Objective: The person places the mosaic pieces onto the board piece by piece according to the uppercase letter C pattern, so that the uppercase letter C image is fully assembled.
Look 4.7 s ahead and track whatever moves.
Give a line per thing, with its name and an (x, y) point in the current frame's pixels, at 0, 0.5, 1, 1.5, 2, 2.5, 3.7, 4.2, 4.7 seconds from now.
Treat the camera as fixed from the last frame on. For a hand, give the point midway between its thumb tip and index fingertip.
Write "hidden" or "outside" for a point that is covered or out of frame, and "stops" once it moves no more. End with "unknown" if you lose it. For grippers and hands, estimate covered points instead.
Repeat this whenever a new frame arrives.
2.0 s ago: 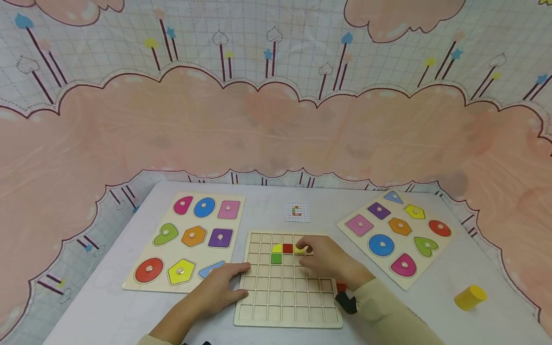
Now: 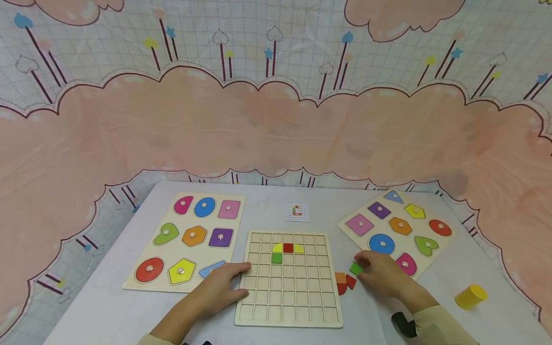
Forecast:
green square tile: (356, 269) (355, 266) (339, 265) (323, 266) (306, 265) (288, 265) (277, 268) stops
right hand: (348, 269) (348, 267) (333, 264) (316, 265) (300, 263) (283, 265) (272, 267) stops

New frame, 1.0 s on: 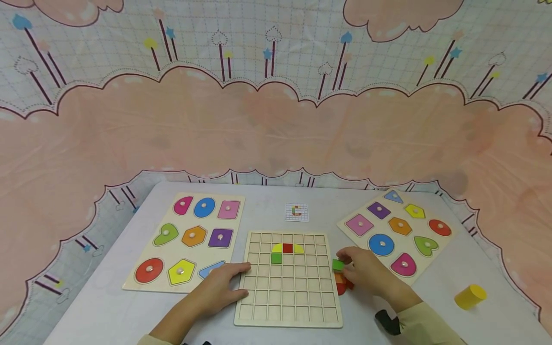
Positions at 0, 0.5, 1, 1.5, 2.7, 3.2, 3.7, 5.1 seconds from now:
green square tile: (338, 265) (322, 266) (306, 265) (288, 265) (276, 268) stops
right hand: (332, 264) (316, 265) (299, 263) (283, 265) (272, 267) (271, 268) (271, 269) (316, 263)

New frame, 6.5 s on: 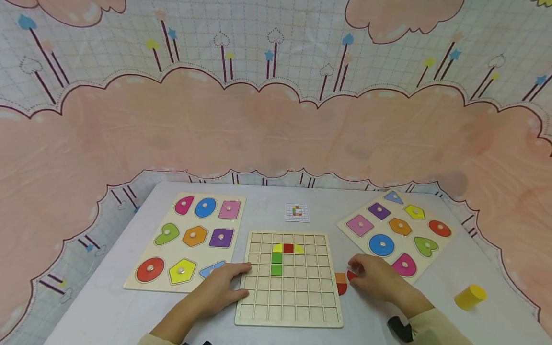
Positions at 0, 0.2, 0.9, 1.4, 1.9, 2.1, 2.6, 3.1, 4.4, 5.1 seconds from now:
red quarter-circle tile: (351, 276) (352, 274) (349, 272) (333, 270) (316, 272) (306, 272) (289, 275) (280, 278) (276, 282) (276, 282)
right hand: (343, 274) (343, 275) (342, 273) (327, 271) (310, 273) (301, 274) (285, 276) (275, 278) (270, 282) (275, 276)

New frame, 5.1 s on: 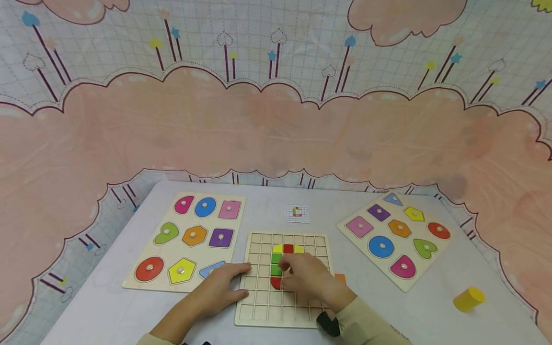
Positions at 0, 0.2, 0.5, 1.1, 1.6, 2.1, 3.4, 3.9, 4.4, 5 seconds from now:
orange square tile: (340, 278) (340, 278) (340, 278) (340, 278) hidden hidden (338, 273) (339, 273) (335, 269) (317, 273)
right hand: (275, 276) (276, 276) (271, 277) (273, 275) (292, 267) (321, 267) (332, 270) (333, 272) (329, 269) (313, 275)

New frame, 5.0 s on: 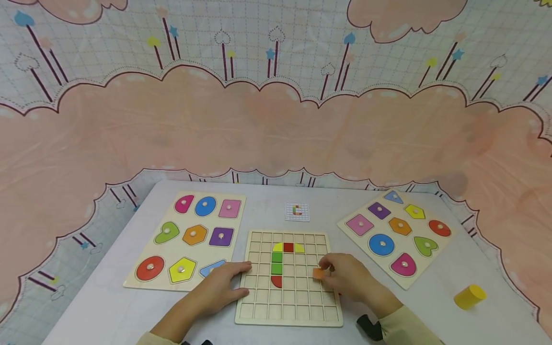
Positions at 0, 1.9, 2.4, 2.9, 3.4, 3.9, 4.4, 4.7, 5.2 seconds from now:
orange square tile: (318, 273) (287, 281) stops
right hand: (314, 274) (284, 282) (284, 281) (289, 278) (315, 275) (328, 281) stops

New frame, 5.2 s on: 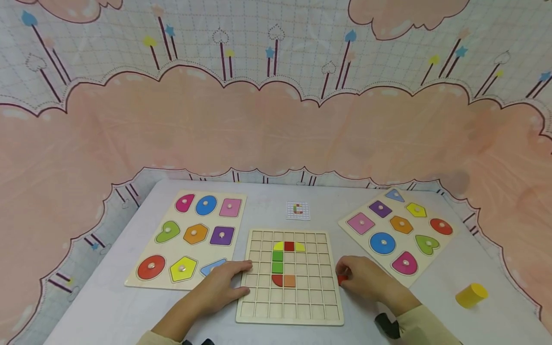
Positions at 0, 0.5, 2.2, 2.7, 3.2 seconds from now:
red quarter-circle tile: (342, 278) (342, 276) (305, 279) (300, 281) (300, 281)
right hand: (332, 279) (332, 278) (294, 282) stops

